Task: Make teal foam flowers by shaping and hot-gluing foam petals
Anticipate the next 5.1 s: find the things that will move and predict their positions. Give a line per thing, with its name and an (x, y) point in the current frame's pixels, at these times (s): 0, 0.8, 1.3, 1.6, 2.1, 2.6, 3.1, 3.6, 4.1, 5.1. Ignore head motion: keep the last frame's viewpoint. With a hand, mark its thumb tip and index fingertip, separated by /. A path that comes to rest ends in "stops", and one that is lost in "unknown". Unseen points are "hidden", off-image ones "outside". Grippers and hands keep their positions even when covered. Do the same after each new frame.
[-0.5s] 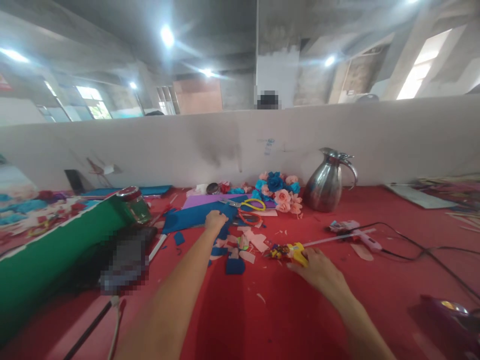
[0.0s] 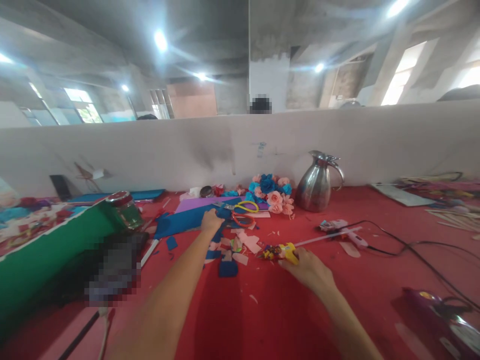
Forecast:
yellow hot glue gun: (288, 254) (288, 251) (282, 279) (276, 287) (260, 291) (253, 288) (255, 283) (255, 276) (256, 269) hidden
rolled teal foam flower bud: (220, 212) (228, 264) (217, 267) (221, 277) (221, 271) (220, 273) (219, 275) (219, 275) (220, 274) (226, 260)
left hand: (223, 220)/(221, 216) (237, 287)/(234, 281) (229, 291)/(225, 286) (228, 295)/(228, 292) (223, 284)/(220, 288) (225, 289)/(218, 291) (223, 290)/(212, 292) (223, 291)/(214, 291) (223, 290)/(214, 291) (229, 281)/(227, 277)
right hand: (285, 259)/(293, 259) (281, 262)/(283, 261) (271, 288)/(275, 293) (268, 300)/(276, 309) (253, 299)/(257, 300) (247, 299)/(251, 302) (249, 292)/(261, 301) (249, 284)/(258, 293) (249, 279)/(257, 285) unknown

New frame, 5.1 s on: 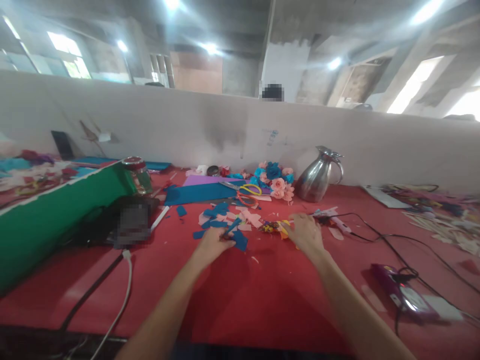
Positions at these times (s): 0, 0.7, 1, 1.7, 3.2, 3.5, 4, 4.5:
rolled teal foam flower bud: (233, 227) (248, 207) (253, 210) (256, 214) (254, 216) (254, 216) stops
teal foam petal: (239, 238) (269, 208) (270, 209) (262, 211) (257, 215) hidden hidden hidden
left hand: (235, 243)/(232, 240) (246, 214)/(249, 219) (251, 220)/(251, 222) (254, 222)/(251, 222) (253, 222)/(251, 224) (253, 222)/(251, 223) (253, 222)/(251, 220) (251, 221)/(247, 221)

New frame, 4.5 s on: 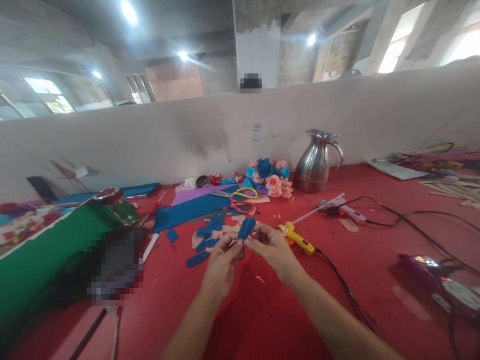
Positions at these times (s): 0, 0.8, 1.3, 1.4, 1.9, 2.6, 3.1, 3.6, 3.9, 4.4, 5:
rolled teal foam flower bud: (246, 229) (246, 229) (249, 229) (249, 229) (249, 232) (236, 229) (239, 220) (236, 227) (237, 236) (239, 236) (247, 239)
left hand: (244, 241)/(241, 240) (242, 239)/(242, 244) (243, 239)/(243, 245) (244, 239)/(243, 246) (244, 241)/(245, 248) (239, 240)/(239, 241) (233, 234)/(233, 234) (240, 240)/(240, 234) (244, 245)/(243, 241) (240, 243)/(241, 243) (243, 247)/(247, 246)
right hand: (246, 241)/(247, 236) (249, 239)/(249, 238) (248, 239)/(250, 240) (247, 240)/(250, 241) (260, 227)/(257, 230) (253, 236)/(251, 240) (243, 243)/(241, 247) (243, 247)/(240, 251) (243, 250)/(238, 256) (247, 245)/(241, 244) (256, 237)/(251, 236)

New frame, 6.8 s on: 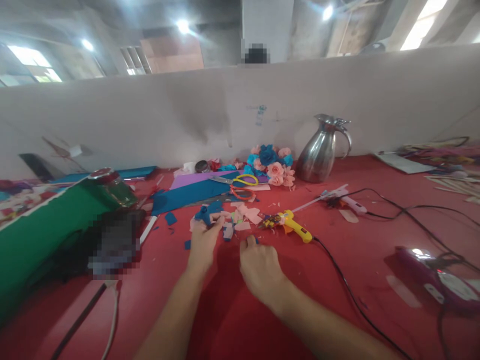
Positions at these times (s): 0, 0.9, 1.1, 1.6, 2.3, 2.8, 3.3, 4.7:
yellow hot glue gun: (293, 225) (293, 225) (291, 222) (293, 221) (297, 208) (302, 211) stops
rolled teal foam flower bud: (205, 214) (214, 216) (208, 215) (206, 215) (213, 214) (216, 218) (220, 220) (224, 221)
teal foam petal: hidden (257, 254) (257, 254) (257, 254) (257, 254) (243, 229) (248, 231) (247, 226)
left hand: (224, 217)/(227, 218) (234, 222)/(234, 224) (228, 218)/(229, 220) (226, 218)/(226, 219) (230, 221)/(229, 223) (236, 223)/(236, 227) (243, 227)/(241, 231) (245, 231)/(244, 235)
right hand: (250, 257)/(243, 252) (277, 237)/(273, 236) (299, 228)/(302, 226) (297, 227)/(302, 223) (294, 218)/(295, 211) (245, 231)/(248, 223) (249, 226)/(251, 223) (251, 227)/(250, 227)

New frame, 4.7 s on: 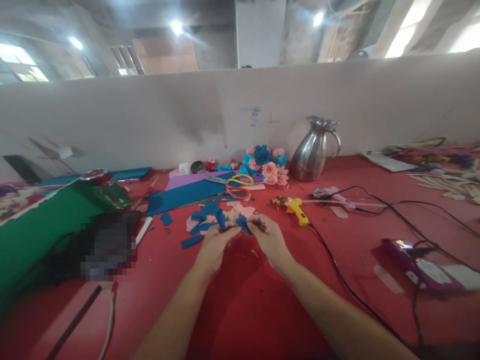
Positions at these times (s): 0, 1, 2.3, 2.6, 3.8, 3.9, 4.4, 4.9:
rolled teal foam flower bud: (221, 219) (220, 219) (219, 224) (219, 223) (209, 217) (210, 218) stops
teal foam petal: (243, 223) (247, 217) (242, 220) (240, 221) (234, 220) stops
teal foam petal: hidden (249, 247) (249, 247) (249, 247) (249, 247) (249, 245) (255, 229) (247, 230)
left hand: (242, 229)/(240, 232) (238, 228)/(236, 226) (237, 229)/(238, 232) (239, 228)/(240, 231) (232, 222)/(231, 221) (232, 222)/(229, 219) (234, 223)/(229, 219) (237, 225)/(230, 225)
right hand: (247, 224)/(246, 225) (253, 218)/(250, 220) (245, 232)/(243, 227) (245, 232)/(243, 226) (250, 238)/(250, 231) (255, 242)/(254, 238) (255, 231)/(253, 229) (242, 231)/(241, 227)

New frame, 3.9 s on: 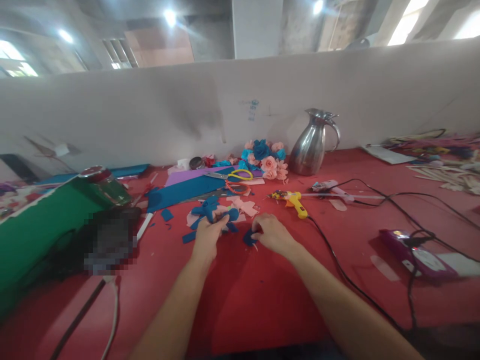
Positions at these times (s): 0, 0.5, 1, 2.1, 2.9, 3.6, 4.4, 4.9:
rolled teal foam flower bud: (209, 213) (211, 215) (213, 214) (212, 214) (216, 218) (219, 219) (218, 223) (191, 212)
teal foam petal: (233, 214) (233, 216) (234, 214) (236, 221) (240, 221) (240, 221) (243, 217) (247, 219)
teal foam petal: (249, 238) (255, 223) (247, 223) (237, 226) hidden hidden hidden hidden
left hand: (232, 216)/(229, 214) (234, 217)/(228, 213) (237, 219)/(230, 220) (237, 217)/(234, 217) (236, 221)/(238, 218) (237, 221)/(238, 219) (243, 222)/(243, 218) (213, 207)/(211, 210)
right hand: (255, 235)/(254, 232) (255, 224)/(253, 223) (242, 225)/(241, 221) (240, 224)/(240, 223) (243, 220)/(241, 225) (245, 224)/(243, 226) (246, 219)/(244, 223) (258, 218)/(256, 219)

